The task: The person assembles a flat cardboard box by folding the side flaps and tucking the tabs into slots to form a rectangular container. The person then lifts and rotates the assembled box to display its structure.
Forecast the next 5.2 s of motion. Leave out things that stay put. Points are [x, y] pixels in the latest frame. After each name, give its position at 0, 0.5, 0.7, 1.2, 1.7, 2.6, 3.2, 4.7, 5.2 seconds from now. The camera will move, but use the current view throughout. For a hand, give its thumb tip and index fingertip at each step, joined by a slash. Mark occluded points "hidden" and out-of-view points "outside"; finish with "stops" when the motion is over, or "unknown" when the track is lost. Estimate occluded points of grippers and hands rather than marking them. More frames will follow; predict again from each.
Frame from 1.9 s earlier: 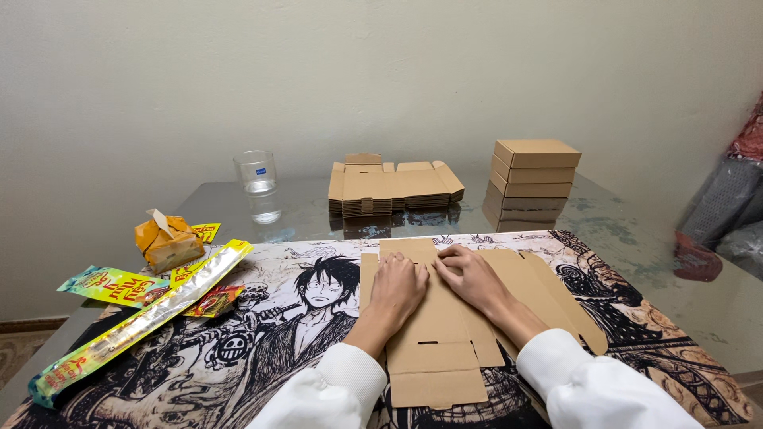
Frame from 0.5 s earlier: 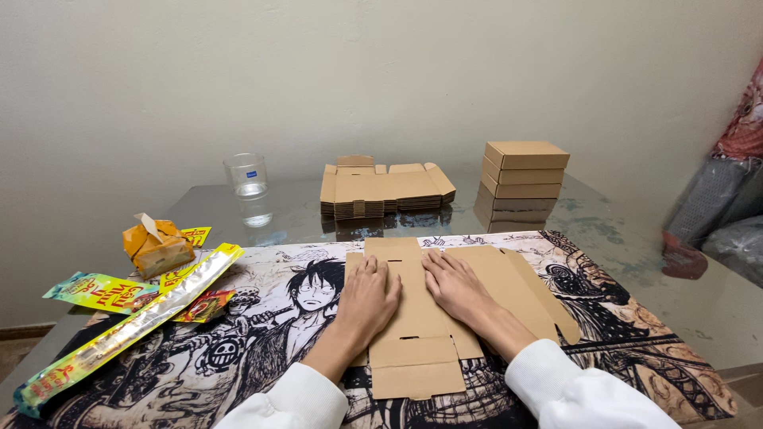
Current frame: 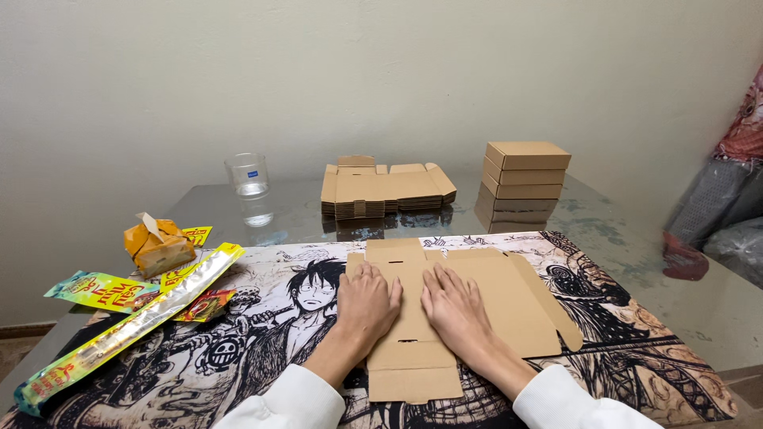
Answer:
flat unfolded cardboard box blank: [446, 306] [399, 310] [401, 306] stops
left hand: [402, 284]/[373, 268] [388, 281]/[381, 284] [404, 282]/[394, 265] [406, 280]/[395, 263] [410, 276]/[397, 259] [406, 281]/[396, 264] [406, 281]/[394, 264] [415, 283]/[398, 263] [421, 286]/[408, 268]
right hand: [424, 297]/[425, 274] [397, 294]/[397, 284] [411, 281]/[406, 279] [418, 291]/[413, 273] [419, 305]/[415, 278] [413, 275]/[413, 265] [441, 267]/[440, 273] [468, 269]/[474, 267] [463, 269]/[468, 262]

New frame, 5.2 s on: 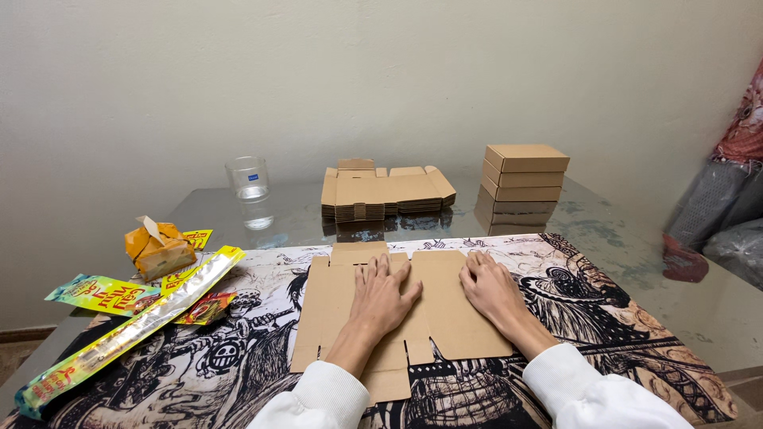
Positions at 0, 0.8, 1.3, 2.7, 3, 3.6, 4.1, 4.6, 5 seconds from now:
left hand: [420, 290]/[408, 271] [424, 287]/[416, 275] [426, 295]/[416, 274] [454, 337]/[421, 283] [454, 338]/[422, 292] stops
right hand: [463, 272]/[467, 265] [458, 279]/[468, 284] [468, 274]/[468, 277] [484, 302]/[486, 290] [493, 320]/[487, 299] [513, 332]/[489, 306] [513, 334]/[489, 306] [491, 335]/[475, 295] [463, 328]/[473, 276]

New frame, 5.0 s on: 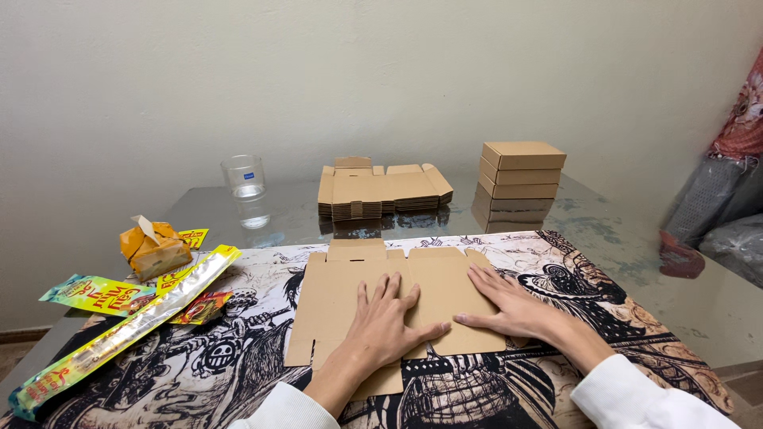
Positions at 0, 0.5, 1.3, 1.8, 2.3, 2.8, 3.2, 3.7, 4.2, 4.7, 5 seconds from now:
left hand: [449, 333]/[420, 294] [426, 312]/[420, 295] [419, 314]/[415, 285] [417, 312]/[413, 287] [417, 311]/[413, 288] [417, 311]/[412, 288] [419, 311]/[413, 288] [419, 311]/[412, 287] [422, 311]/[412, 287] [426, 315]/[413, 287] [426, 317]/[412, 284]
right hand: [459, 325]/[470, 273] [436, 298]/[460, 268] [418, 284]/[437, 261] [418, 285]/[427, 260] [416, 286]/[421, 263] stops

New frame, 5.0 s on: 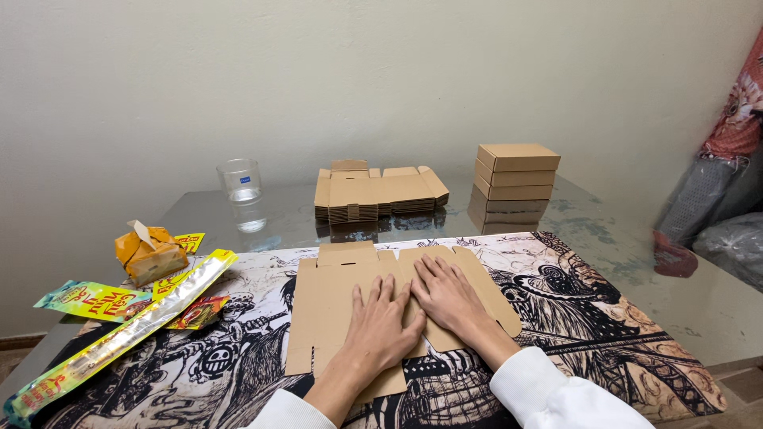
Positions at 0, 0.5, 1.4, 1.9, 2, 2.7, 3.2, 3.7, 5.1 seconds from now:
left hand: [423, 318]/[409, 285] [414, 308]/[398, 292] [343, 280]/[331, 265] stops
right hand: [414, 288]/[416, 266] [414, 289]/[416, 266] [410, 285]/[416, 269] [410, 285]/[416, 268] [409, 285]/[416, 268] [409, 285]/[415, 268] [410, 286]/[416, 269] [410, 285]/[415, 269] [393, 287]/[414, 271]

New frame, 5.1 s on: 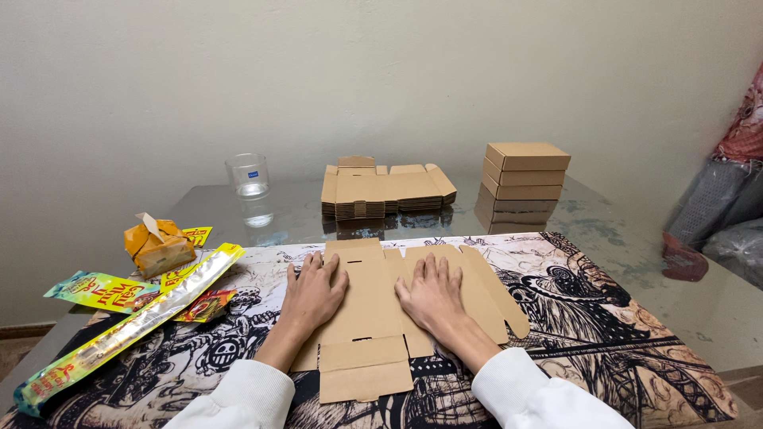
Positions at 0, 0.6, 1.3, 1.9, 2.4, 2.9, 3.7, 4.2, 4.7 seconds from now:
left hand: [346, 275]/[339, 261] [346, 276]/[339, 262] [345, 276]/[337, 262] [310, 277]/[304, 261] [313, 310]/[310, 288] stops
right hand: [401, 285]/[422, 269] [394, 288]/[400, 269] [462, 278]/[465, 272] [517, 282]/[510, 276] [498, 295]/[494, 277] stops

